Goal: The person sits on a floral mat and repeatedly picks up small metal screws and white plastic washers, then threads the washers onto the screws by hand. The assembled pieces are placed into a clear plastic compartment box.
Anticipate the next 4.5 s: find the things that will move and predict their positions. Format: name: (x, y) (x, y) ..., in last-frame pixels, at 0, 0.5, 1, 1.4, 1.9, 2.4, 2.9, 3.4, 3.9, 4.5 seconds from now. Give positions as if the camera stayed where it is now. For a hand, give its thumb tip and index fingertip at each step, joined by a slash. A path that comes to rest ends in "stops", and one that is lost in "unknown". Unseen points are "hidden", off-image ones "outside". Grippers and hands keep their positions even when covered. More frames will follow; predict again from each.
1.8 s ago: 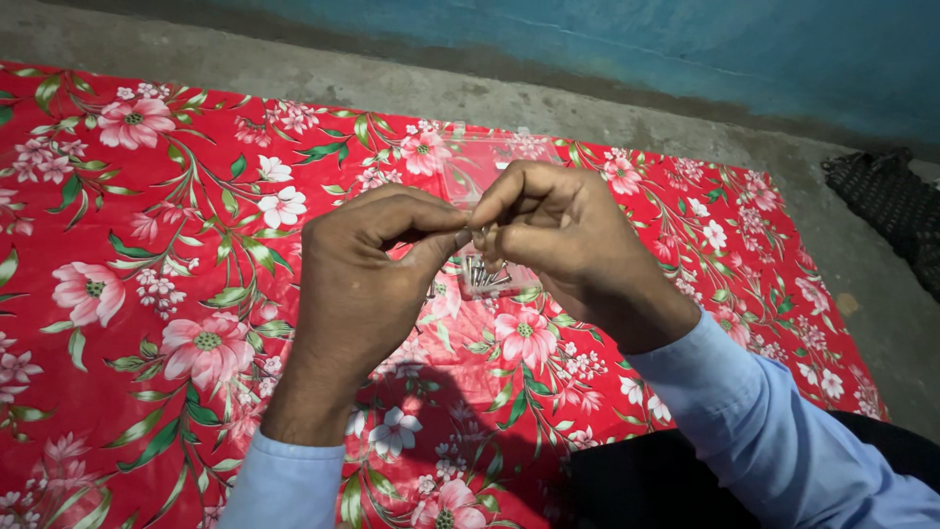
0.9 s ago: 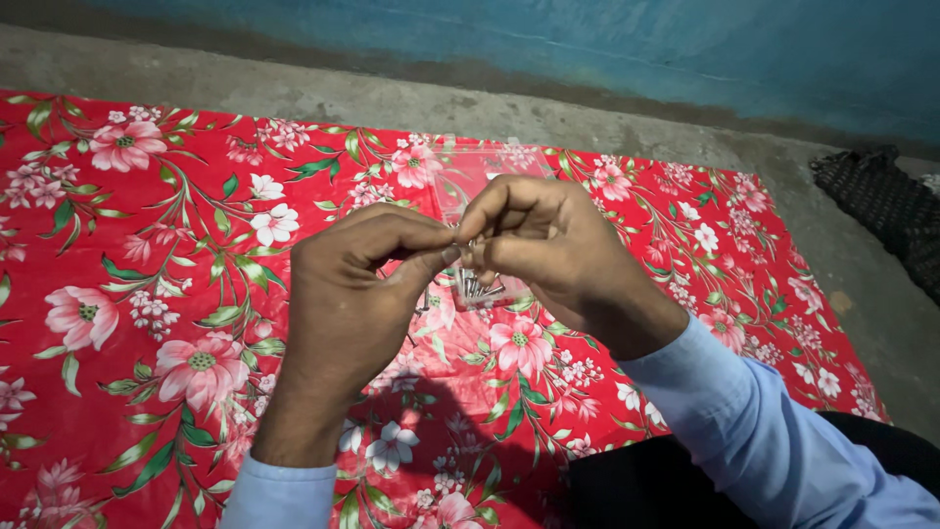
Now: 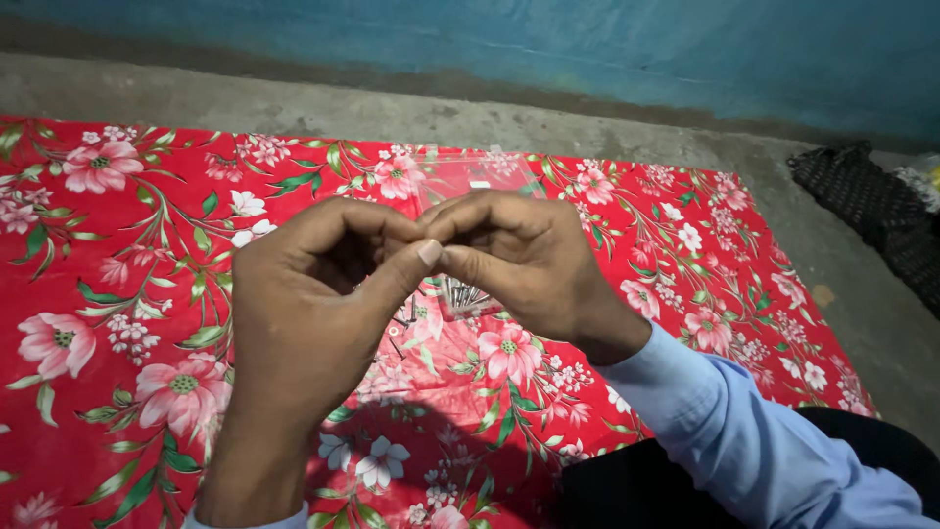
small silver metal screw: hidden hidden (427, 251) (427, 243) (431, 232) (427, 224) (430, 230) (429, 220) (432, 219) (440, 225)
left hand: (429, 248)/(416, 235) (418, 246)/(407, 228) (408, 245)/(405, 227) (436, 255)/(421, 225) (412, 239)/(402, 215) (414, 241)/(397, 217) (402, 223)/(405, 222) (407, 231)/(398, 202) (424, 250)/(413, 188) (442, 262)/(420, 194)
right hand: (442, 254)/(428, 239) (442, 258)/(434, 241) (443, 255)/(433, 239) (445, 252)/(432, 229) (448, 245)/(439, 219) (463, 231)/(449, 209) (463, 225)/(458, 223) (463, 220)/(456, 217) (453, 240)/(451, 227) (463, 225)/(441, 241)

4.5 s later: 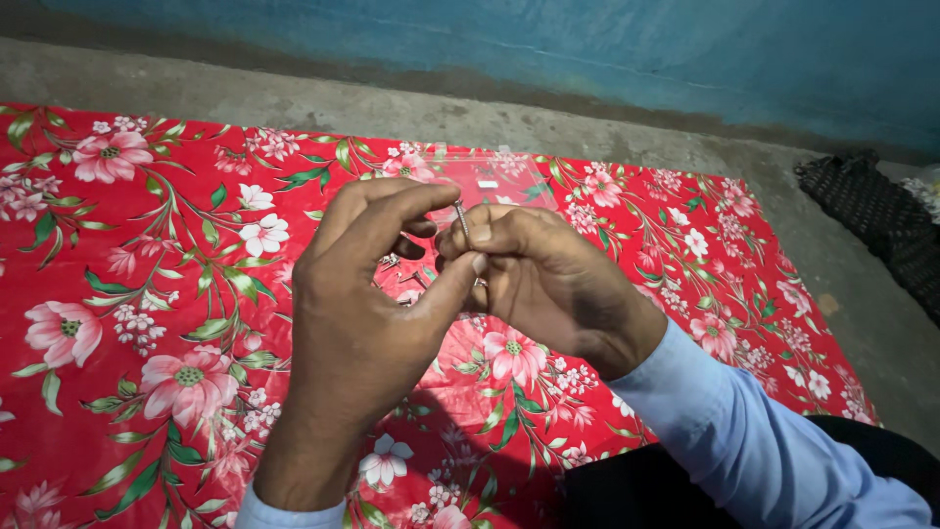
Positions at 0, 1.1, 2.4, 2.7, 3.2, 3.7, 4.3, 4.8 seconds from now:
small silver metal screw: (463, 222) (455, 231) (454, 238) (460, 228) (456, 226) (457, 230) (460, 228) (471, 248)
left hand: (464, 259)/(446, 190) (469, 269)/(447, 208) (453, 251)/(435, 230) (441, 247)/(436, 225) (436, 247)/(431, 223) (433, 238)/(433, 224) (467, 275)/(459, 204) (468, 275)/(453, 203)
right hand: (484, 223)/(461, 238) (472, 237)/(460, 249) (480, 227)/(465, 206) (480, 232)/(463, 211) (482, 230)/(463, 206) (471, 243)/(449, 222) (477, 239)/(469, 235) (484, 228)/(461, 236)

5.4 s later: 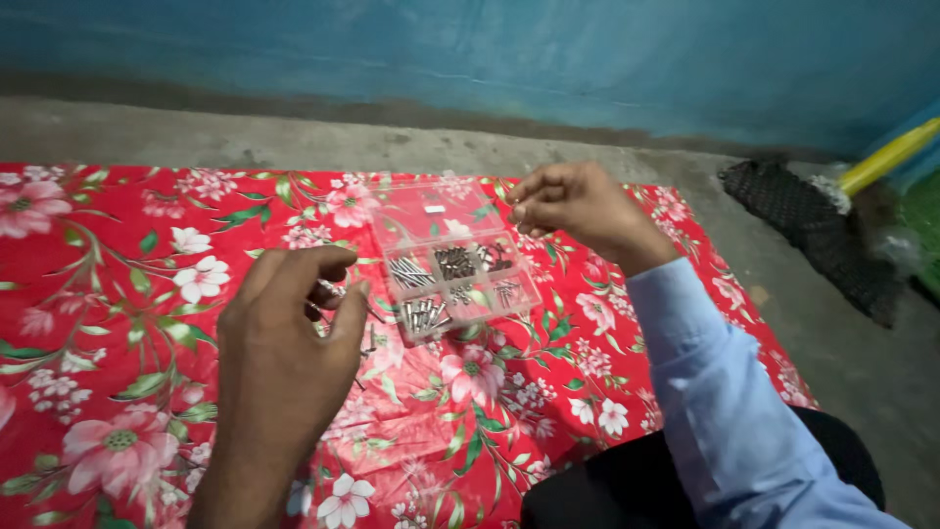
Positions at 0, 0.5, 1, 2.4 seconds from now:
left hand: (358, 288)/(344, 255) (362, 290)/(352, 265) (356, 290)/(347, 285) (291, 290)/(290, 284)
right hand: (526, 211)/(517, 199) (541, 253)/(538, 257) (541, 267)/(540, 267) (412, 331)/(398, 322)

